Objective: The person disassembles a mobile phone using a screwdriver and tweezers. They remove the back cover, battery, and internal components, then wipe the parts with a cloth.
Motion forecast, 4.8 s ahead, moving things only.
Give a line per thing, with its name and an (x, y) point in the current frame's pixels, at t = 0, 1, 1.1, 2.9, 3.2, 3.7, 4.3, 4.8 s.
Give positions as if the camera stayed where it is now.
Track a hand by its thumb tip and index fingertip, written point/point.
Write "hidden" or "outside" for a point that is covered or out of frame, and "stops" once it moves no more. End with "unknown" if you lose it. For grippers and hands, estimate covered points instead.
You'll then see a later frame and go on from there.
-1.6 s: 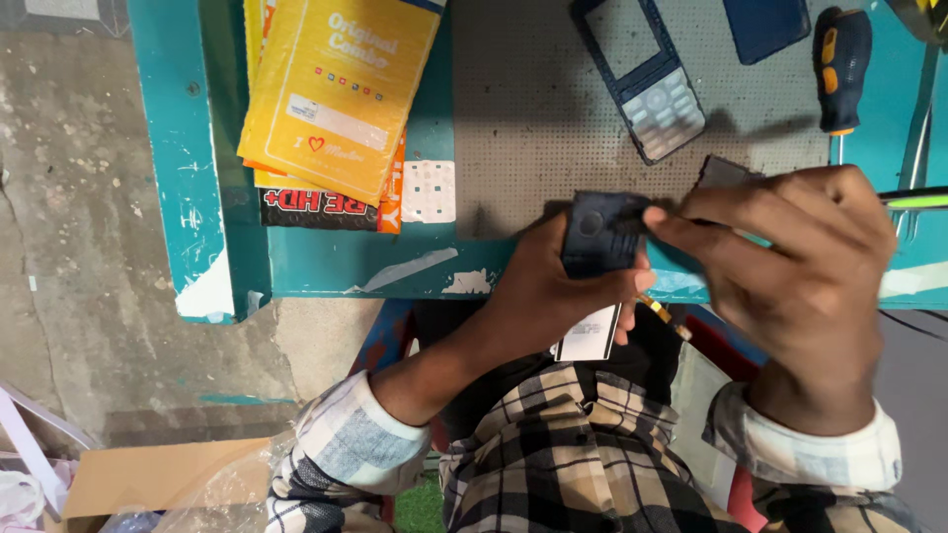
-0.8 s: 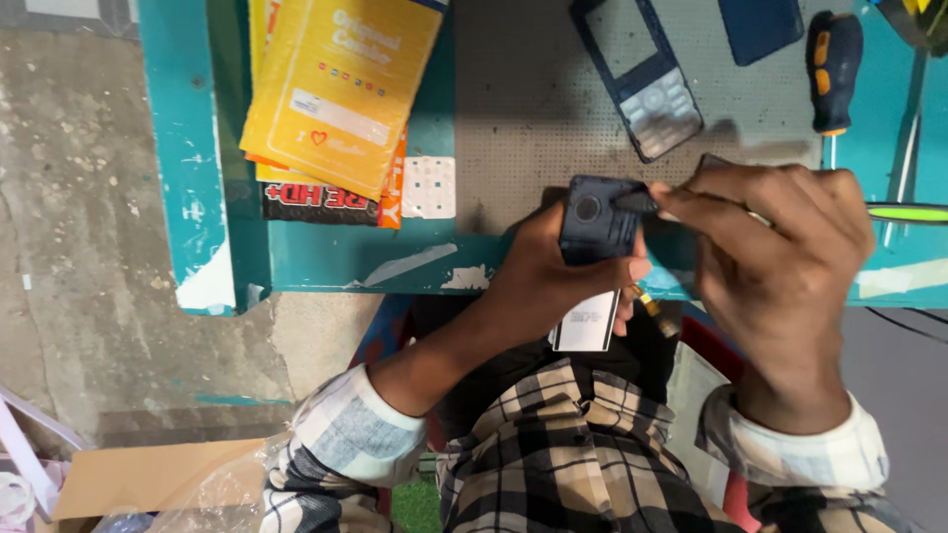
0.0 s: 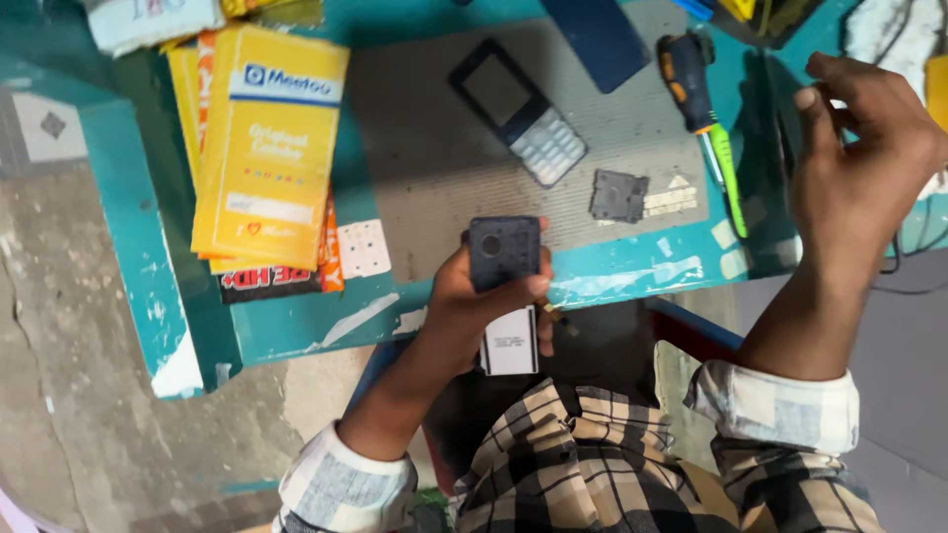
opened smartphone body with white battery: (507, 289) (532, 304) (531, 305) (504, 321) (521, 341) (538, 324) (549, 317) (530, 252)
metal tweezers: (784, 141) (816, 94) (830, 92) hidden (838, 177) (778, 214) (671, 253) (729, 250)
stained pale cleaning cloth: hidden hidden hidden hidden (633, 138) (584, 137) (592, 139) (592, 139)
left hand: (540, 284)/(540, 227) (567, 301)/(567, 236) (568, 301)/(567, 236) (542, 316)/(542, 244) (558, 336)/(558, 261) (574, 318)/(573, 247) (583, 310)/(582, 242) (551, 198)/(533, 188)
right hand: (814, 115)/(819, 87) (831, 156)/(847, 135) (844, 154)/(858, 132) outside (800, 168)/(804, 156) (745, 214)/(763, 197) (660, 256)/(663, 244) (728, 253)/(738, 249)

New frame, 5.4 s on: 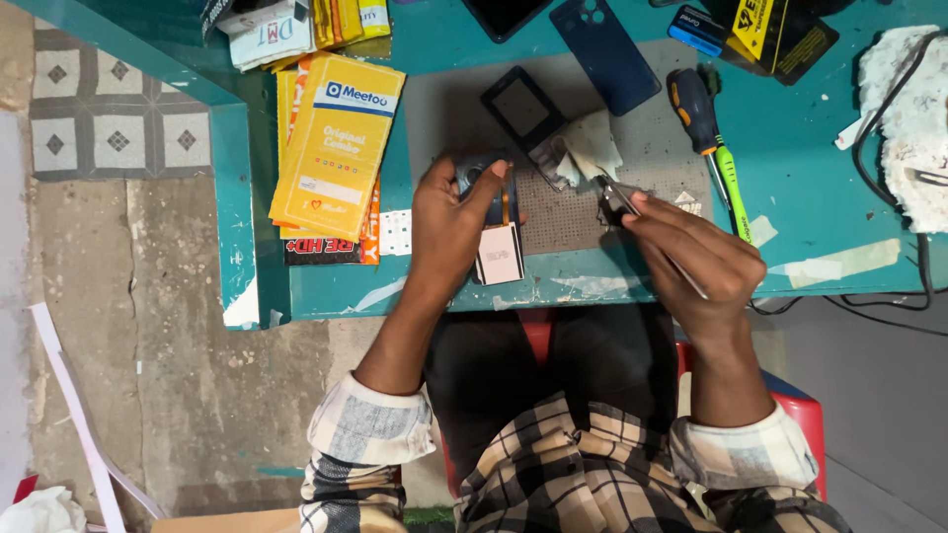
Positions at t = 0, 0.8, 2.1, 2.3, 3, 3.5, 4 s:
opened smartphone body with white battery: (493, 221) (497, 227) (554, 288) stops
metal tweezers: (655, 237) (703, 278) (654, 266) (686, 293) (780, 359) (817, 285) (714, 255)
stained pale cleaning cloth: (587, 150) (587, 150) (587, 150) (607, 176) (630, 233) (608, 209) (629, 247)
left hand: (501, 166)/(497, 173) (496, 157)/(476, 153) (556, 219)/(567, 182) (604, 244)/(589, 179) (646, 267)/(654, 227) (617, 218)/(622, 198) (626, 256)/(635, 236)
right hand: (635, 219)/(635, 212) (658, 247)/(663, 240) (637, 241)/(633, 237) (664, 265)/(665, 267) (739, 337)/(744, 311) (776, 264)/(800, 242) (672, 264)/(685, 250)

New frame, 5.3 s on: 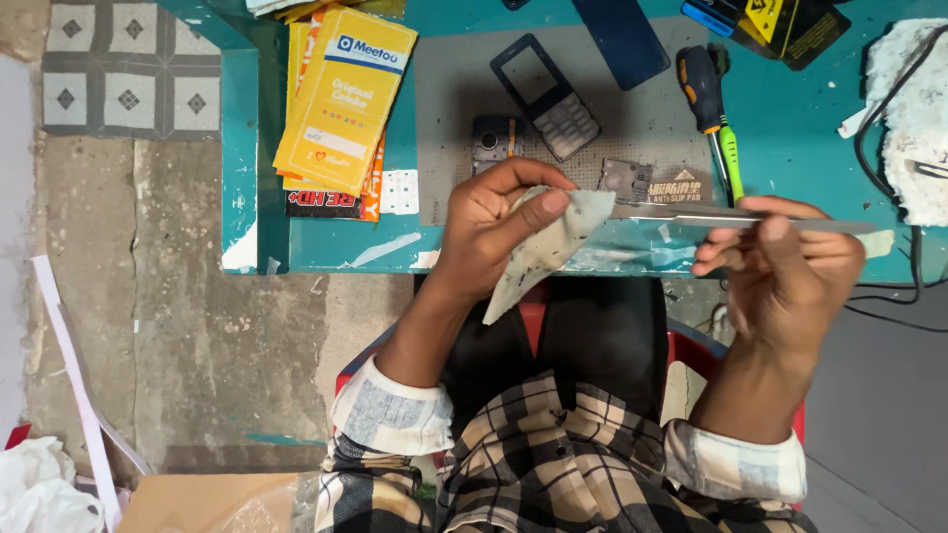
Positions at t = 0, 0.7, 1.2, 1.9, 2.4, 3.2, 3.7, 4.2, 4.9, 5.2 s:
metal tweezers: (733, 219) (683, 238) (682, 239) (700, 241) (692, 250) (683, 279) (698, 314) (634, 325) (574, 253) (593, 270)
stained pale cleaning cloth: (551, 244) (568, 258) (572, 254) (591, 208) (589, 255) (601, 255) (598, 249) (564, 298) (535, 262) (538, 281)
left hand: (558, 201)/(570, 186) (586, 211)/(603, 202) (589, 208)/(604, 197) (557, 237)/(602, 236) (554, 257)/(623, 223) (578, 263)/(618, 239) (584, 310)/(606, 279) (587, 270)/(598, 262) (546, 229)/(550, 215) (546, 256)/(551, 239)
right hand: (779, 217)/(744, 211) (726, 237)/(689, 230) (695, 236)/(680, 231) (705, 233)/(701, 241) (702, 240)/(696, 244) (665, 274)/(673, 264) (658, 281)/(679, 287) (607, 299)/(627, 310) (579, 265)/(586, 230) (597, 273)/(595, 261)

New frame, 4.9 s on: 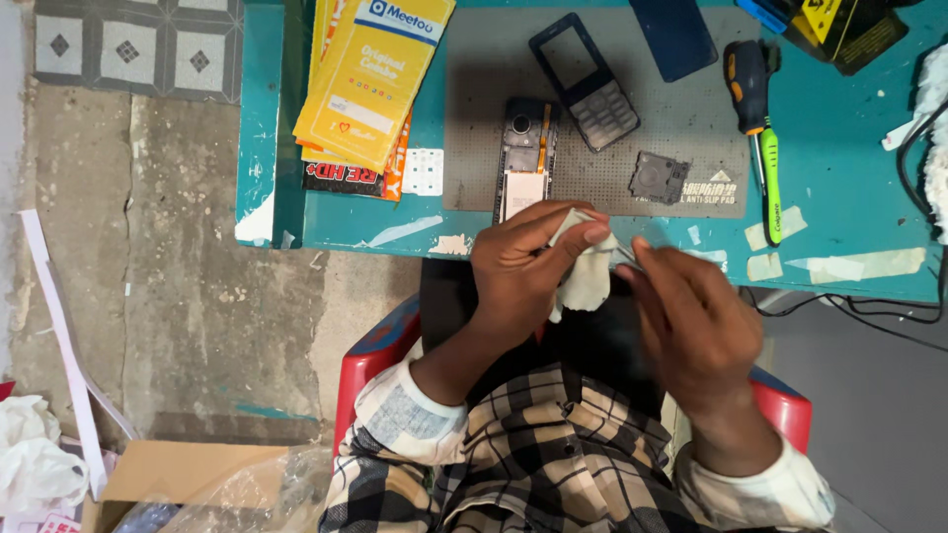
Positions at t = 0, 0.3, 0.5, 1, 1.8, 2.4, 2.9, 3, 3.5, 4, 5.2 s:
opened smartphone body with white battery: (527, 164) (527, 164) (527, 164) (527, 164) (527, 164) (527, 164) (527, 164) (527, 164) (536, 140) (541, 152) (536, 126)
metal tweezers: (628, 261) (639, 278) (634, 304) hidden hidden (642, 255) hidden hidden hidden hidden hidden
stained pale cleaning cloth: (585, 266) (585, 286) (589, 294) (591, 287) (589, 272) (598, 218) (616, 126) (602, 113) (565, 46) (573, 73) outside
left hand: (599, 234)/(603, 219) (601, 262)/(606, 245) (606, 282)/(613, 257) (601, 281)/(607, 255) (607, 269)/(602, 245) (611, 226)/(611, 192) (584, 93)/(599, 69) (532, 33)/(520, 8) (540, 20)/outside (526, 20)/(517, 5) outside
right hand: (630, 272)/(646, 239) (643, 282)/(643, 269) (648, 291)/(622, 293) (644, 292)/(624, 287) (617, 266)/(613, 259) (602, 241)/(633, 199) (662, 141)/(658, 117) (661, 111)/(659, 90) (582, 45)/(577, 23) (604, 67)/(598, 44) outside

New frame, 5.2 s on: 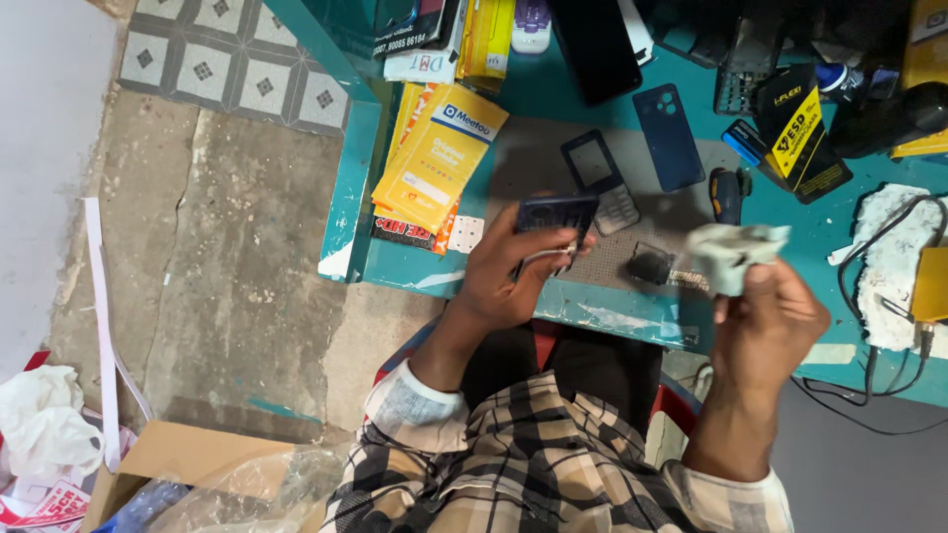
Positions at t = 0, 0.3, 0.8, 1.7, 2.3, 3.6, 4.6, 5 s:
opened smartphone body with white battery: (552, 234) (557, 229) (568, 226) (560, 231) (568, 236) (615, 277) (555, 241) (566, 244)
metal tweezers: hidden (693, 263) (616, 230) hidden hidden hidden hidden hidden
stained pale cleaning cloth: (732, 255) (631, 260) (593, 224) (600, 240) (606, 250) hidden (633, 218) (639, 195)
left hand: (566, 254)/(568, 234) (569, 254)/(585, 241) (569, 253)/(583, 234) (568, 262)/(586, 245) (561, 277)/(593, 265) (605, 327)/(604, 308) (569, 252)/(584, 254) (583, 245)/(590, 244)
right hand: (763, 264)/(739, 253) (662, 259)/(680, 240) (630, 220)/(624, 211) (621, 232)/(620, 225) (637, 242)/(625, 228) (652, 252)/(654, 249) (650, 221)/(659, 199) (670, 201)/(688, 196)

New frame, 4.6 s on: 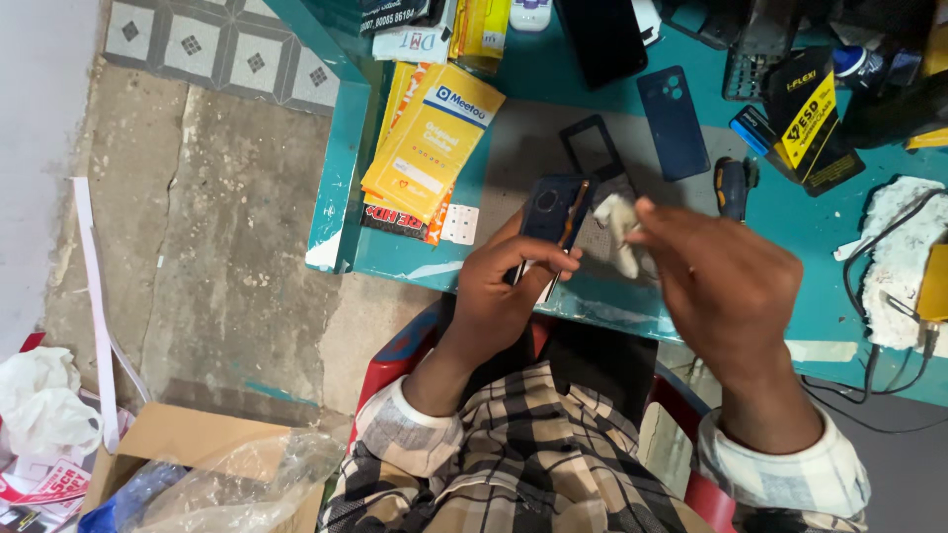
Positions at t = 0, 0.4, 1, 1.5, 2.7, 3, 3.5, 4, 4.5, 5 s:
opened smartphone body with white battery: (547, 237) (557, 226) (558, 214) (541, 271) (548, 209) (556, 225) (555, 226) (540, 226) (539, 227) (538, 234)
metal tweezers: hidden hidden hidden hidden (700, 272) (702, 274) (661, 252) (665, 246) hidden hidden
stained pale cleaning cloth: (619, 232) (626, 207) (657, 257) (677, 288) (590, 212) (588, 215) (575, 216) (559, 214) (558, 220) (557, 225)
left hand: (553, 262)/(569, 266) (567, 257)/(574, 257) (560, 249)/(571, 221) (550, 304)/(562, 301) (565, 251)/(587, 237) (564, 257)/(585, 235) (557, 256)/(570, 239) (547, 247)/(556, 237) (551, 249)/(560, 241) (545, 256)/(556, 255)
right hand: (637, 235)/(646, 214) (659, 214)/(676, 212) (699, 238)/(721, 238) (726, 258)/(743, 264) (618, 215)/(621, 215) (620, 225)/(627, 217) (594, 244)/(594, 216) (562, 243)/(582, 225) (570, 235)/(587, 226) (569, 250)/(582, 235)

